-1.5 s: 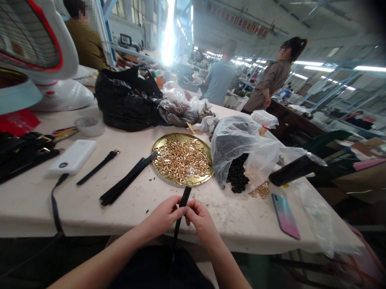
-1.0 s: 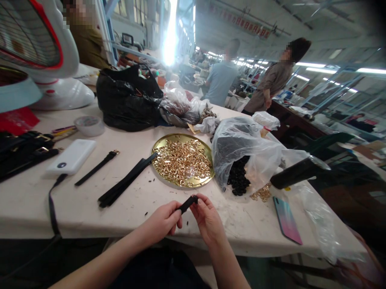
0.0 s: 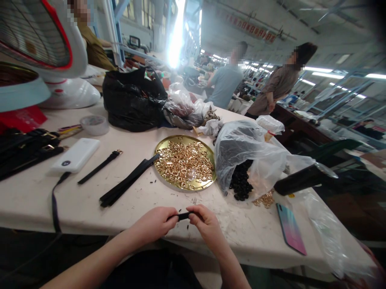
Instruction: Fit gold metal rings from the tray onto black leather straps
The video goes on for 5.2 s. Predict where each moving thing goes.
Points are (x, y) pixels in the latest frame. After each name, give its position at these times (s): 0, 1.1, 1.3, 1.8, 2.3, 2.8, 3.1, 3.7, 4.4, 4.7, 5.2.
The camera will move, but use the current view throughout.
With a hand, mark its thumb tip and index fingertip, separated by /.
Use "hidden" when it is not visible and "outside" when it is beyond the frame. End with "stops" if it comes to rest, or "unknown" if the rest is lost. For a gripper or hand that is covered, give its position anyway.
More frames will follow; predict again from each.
black leather strap: (183, 216) (185, 208) (184, 209) (185, 213) (189, 211) (189, 207) (190, 202) (181, 194) (171, 194) stops
gold metal buckle ring: hidden hidden hidden hidden hidden hidden hidden hidden (194, 186) (183, 200) (182, 202)
left hand: (178, 217)/(174, 226) (182, 213)/(179, 223) (183, 213)/(181, 223) (181, 216)/(177, 226) (186, 214)/(182, 224) (185, 213)/(186, 199) (187, 201)/(183, 189) (181, 198)/(180, 205) (183, 197)/(179, 199) (183, 197)/(179, 200) (180, 201)/(177, 204)
right hand: (192, 213)/(189, 209) (197, 205)/(197, 207) (198, 205)/(197, 208) (195, 210)/(195, 208) (196, 210)/(193, 207) (189, 208)/(187, 208) (186, 205)/(184, 208) (196, 193)/(194, 190) (195, 187)/(195, 189) (183, 200)/(187, 199) (181, 214)/(182, 213)

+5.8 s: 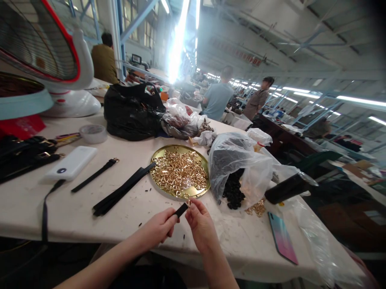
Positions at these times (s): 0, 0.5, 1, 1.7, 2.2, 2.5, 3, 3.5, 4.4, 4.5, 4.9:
black leather strap: (180, 211) (179, 210) (178, 210) (181, 211) (181, 216) (181, 219) (181, 217) (178, 227) (173, 229) (174, 226) (179, 219)
gold metal buckle ring: (189, 203) hidden hidden (181, 216) (182, 218) (183, 222) (181, 220) (180, 216) (179, 219) (177, 217) (174, 218)

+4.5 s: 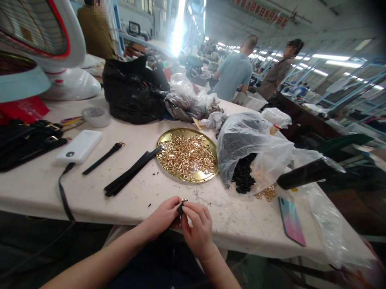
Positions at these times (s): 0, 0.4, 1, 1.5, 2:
black leather strap: (180, 210) (185, 203) (189, 194) (192, 195) (194, 199)
left hand: (188, 206)/(184, 210) (183, 206)/(182, 213) (189, 199)/(186, 199) (191, 199)/(184, 204) (194, 204)/(188, 209)
right hand: (186, 216)/(183, 209) (185, 209)/(189, 200) (188, 198)/(188, 197) (230, 186)/(228, 185) (231, 187)/(226, 180)

